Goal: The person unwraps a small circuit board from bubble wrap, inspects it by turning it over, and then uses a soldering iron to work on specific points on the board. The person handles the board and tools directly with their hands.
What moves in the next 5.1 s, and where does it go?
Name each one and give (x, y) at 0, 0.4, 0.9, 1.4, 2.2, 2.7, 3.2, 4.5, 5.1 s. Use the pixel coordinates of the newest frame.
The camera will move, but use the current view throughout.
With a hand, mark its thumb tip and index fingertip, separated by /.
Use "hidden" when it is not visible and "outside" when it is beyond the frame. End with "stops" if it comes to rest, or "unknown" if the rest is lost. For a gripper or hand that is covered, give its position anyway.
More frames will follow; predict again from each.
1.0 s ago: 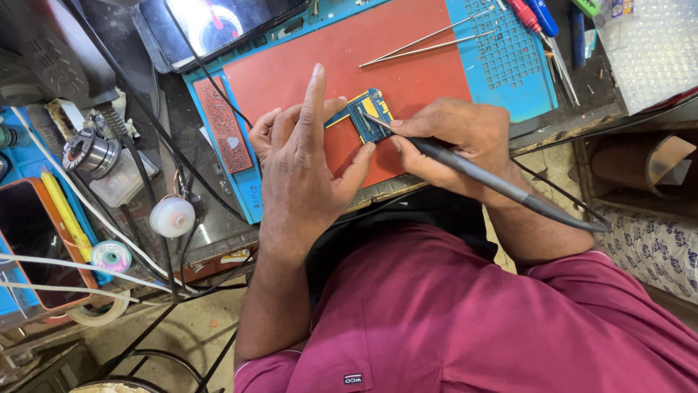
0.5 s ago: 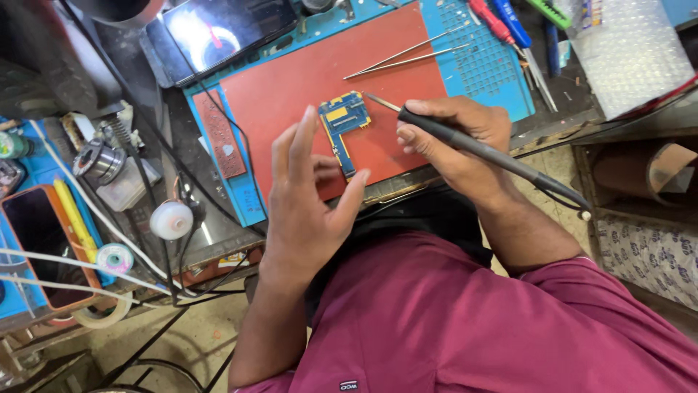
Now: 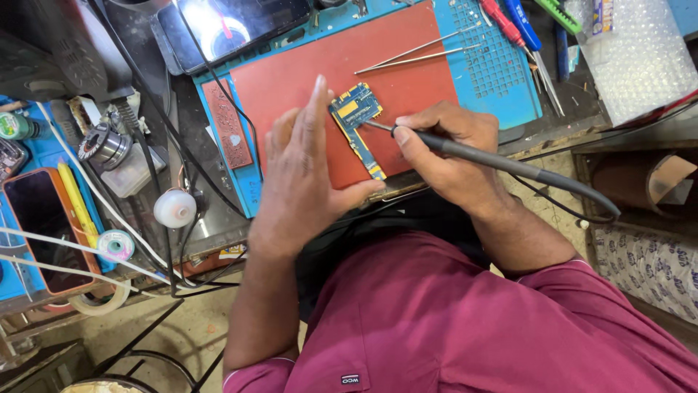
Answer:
blue L-shaped circuit board: (353, 121) (342, 114) (344, 108) stops
black and grey soldering iron: (480, 157) (457, 148) (457, 149) (460, 145) (457, 148) (466, 150) (448, 164) (454, 164) (455, 165)
left hand: (381, 193)/(315, 79) (379, 186)/(305, 81) (375, 180)/(294, 72) (382, 180)/(297, 71) (384, 181)/(292, 73) (383, 181)/(291, 74) (380, 182)/(290, 74) (379, 181)/(298, 76) (377, 180)/(299, 76)
right hand: (402, 131)/(405, 124) (380, 121)/(383, 115) (381, 120)/(384, 114) (382, 120)/(384, 112) (382, 119)/(384, 113) (392, 121)/(396, 110) (382, 138)/(382, 122) (388, 137)/(390, 121) (390, 134)/(392, 119)

